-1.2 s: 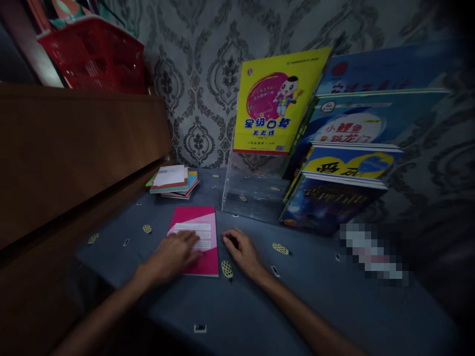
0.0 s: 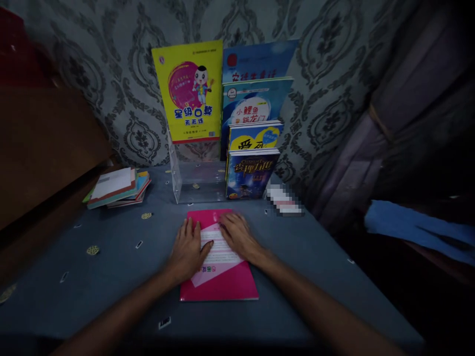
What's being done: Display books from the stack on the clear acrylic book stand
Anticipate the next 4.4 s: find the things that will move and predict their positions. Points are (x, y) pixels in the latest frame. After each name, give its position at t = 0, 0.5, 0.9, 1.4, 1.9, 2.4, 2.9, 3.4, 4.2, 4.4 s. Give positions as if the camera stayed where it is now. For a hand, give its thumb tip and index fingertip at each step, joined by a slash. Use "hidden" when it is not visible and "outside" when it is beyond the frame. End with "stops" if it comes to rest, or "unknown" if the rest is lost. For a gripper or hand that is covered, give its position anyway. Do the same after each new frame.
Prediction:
pink picture puzzle book: (215, 250) (224, 253) (225, 253) (224, 251) (222, 248) (225, 248) (224, 248) (238, 260) (227, 254) (227, 255)
left hand: (210, 241)/(199, 222) (209, 224)/(211, 220) (209, 223)/(211, 219) (211, 224)/(216, 215) (238, 239)/(247, 231) (250, 306)/(276, 306) (206, 227)/(212, 220) (201, 260)/(209, 246) (197, 302)/(208, 279) (198, 325)/(209, 293)
right hand: (222, 227)/(216, 225) (212, 230)/(205, 222) (225, 226)/(223, 213) (242, 212)/(234, 208) (243, 212)/(233, 207) (243, 213)/(234, 208) (242, 213)/(234, 209) (240, 215)/(232, 210) unknown

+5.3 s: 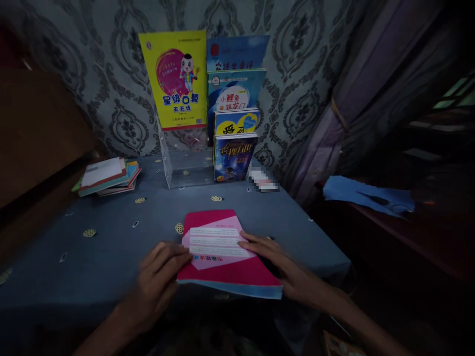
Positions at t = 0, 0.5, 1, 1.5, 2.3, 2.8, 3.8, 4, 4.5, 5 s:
pink picture puzzle book: (219, 246) (212, 199) (208, 215) (210, 221) (209, 223) (208, 224) (210, 219) stops
left hand: (179, 273)/(194, 255) (179, 198)/(188, 197) (187, 200)/(186, 195) (186, 202)/(188, 201) (186, 204)/(190, 198) (204, 202)/(210, 196) (226, 252)/(251, 258) (224, 245)/(245, 244) (185, 202)/(190, 195) (185, 202)/(190, 196)
right hand: (258, 269)/(243, 242) (240, 203)/(236, 209) (221, 193)/(226, 202) (219, 202)/(216, 199) (222, 197)/(214, 191) (226, 193)/(216, 189) (224, 197)/(216, 189) (223, 197)/(215, 190) (213, 203)/(205, 201) (185, 249)/(174, 241)

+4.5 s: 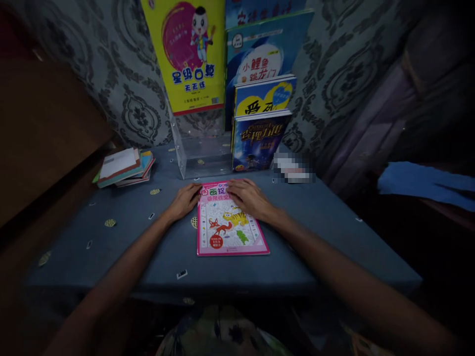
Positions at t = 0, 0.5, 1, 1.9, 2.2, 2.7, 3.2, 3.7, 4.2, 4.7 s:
pink picture puzzle book: (229, 216) (225, 215) (227, 216) (205, 216) (205, 214) (208, 216) (206, 216) (211, 214) stops
left hand: (200, 194)/(205, 187) (200, 195)/(205, 188) (200, 194)/(205, 187) (240, 211)/(231, 201) (237, 202)/(230, 205) (237, 202)/(231, 206) (231, 214)/(230, 206) (225, 217)/(227, 205) (229, 251)/(237, 235) (227, 250)/(236, 236)
right hand: (231, 196)/(222, 193) (200, 246)/(189, 237) (219, 262)/(207, 235) (256, 181)/(248, 175) (255, 183)/(248, 175) (254, 185)/(246, 176) (244, 194)/(236, 182) (232, 195)/(224, 183) (233, 202)/(226, 193) (232, 221)/(227, 202)

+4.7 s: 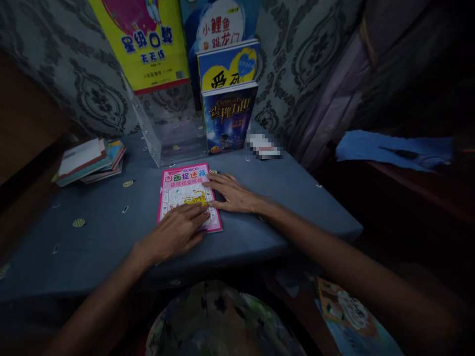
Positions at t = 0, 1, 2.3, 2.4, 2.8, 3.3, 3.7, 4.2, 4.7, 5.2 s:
pink picture puzzle book: (189, 198) (187, 199) (176, 143) (178, 155) (194, 193) (194, 196) (195, 198) (196, 198) (194, 197) (194, 193)
left hand: (202, 231)/(211, 216) (166, 192)/(165, 178) (144, 148)/(151, 142) (149, 156)/(156, 156) (170, 198)/(179, 199) (170, 189)/(179, 185) (171, 182)/(178, 177) (175, 181)/(185, 172) (203, 196)/(220, 192) (203, 220)/(228, 221)
right hand: (208, 203)/(202, 185) (216, 238)/(205, 197) (205, 145)/(199, 144) (206, 153)/(200, 153) (218, 188)/(206, 192) (191, 184)/(184, 185) (195, 175)/(192, 172) (208, 168)/(204, 167) stops

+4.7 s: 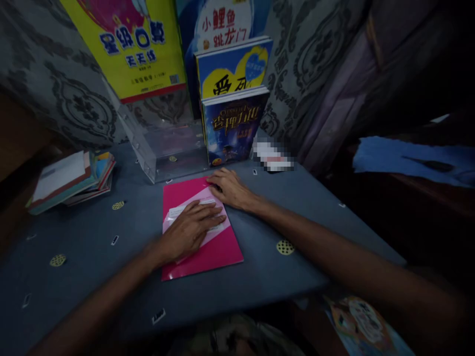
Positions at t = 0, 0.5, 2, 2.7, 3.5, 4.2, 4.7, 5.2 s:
pink picture puzzle book: (196, 222) (196, 219) (196, 221) (195, 221) (192, 228) (199, 238) (205, 266) (181, 260)
left hand: (207, 225)/(227, 218) (209, 256)/(240, 258) (166, 257)/(179, 242) (169, 281)/(177, 261) (171, 284)/(180, 262) (162, 256)/(175, 239) unknown
right hand: (211, 187)/(206, 183) (211, 187)/(206, 184) (208, 189)/(205, 186) (208, 190)/(205, 186) (224, 228)/(212, 220) (243, 287)/(226, 249) (257, 312)/(238, 292) (248, 248)/(234, 240)

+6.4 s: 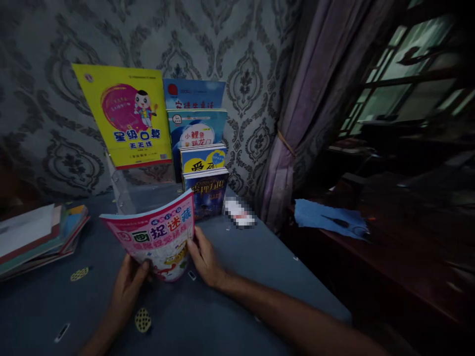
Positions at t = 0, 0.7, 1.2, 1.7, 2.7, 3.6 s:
pink picture puzzle book: (159, 244) (160, 255) (165, 256) (159, 240) (127, 128) (135, 142)
left hand: (149, 257)/(145, 259) (157, 267)/(145, 259) (159, 268)/(151, 250) (144, 248)/(143, 227) (97, 142)/(93, 137) (111, 150)/(107, 147)
right hand: (187, 239)/(182, 231) (172, 273)/(177, 230) (172, 266)/(173, 233) (173, 242)/(173, 229) (158, 137)/(157, 139) unknown

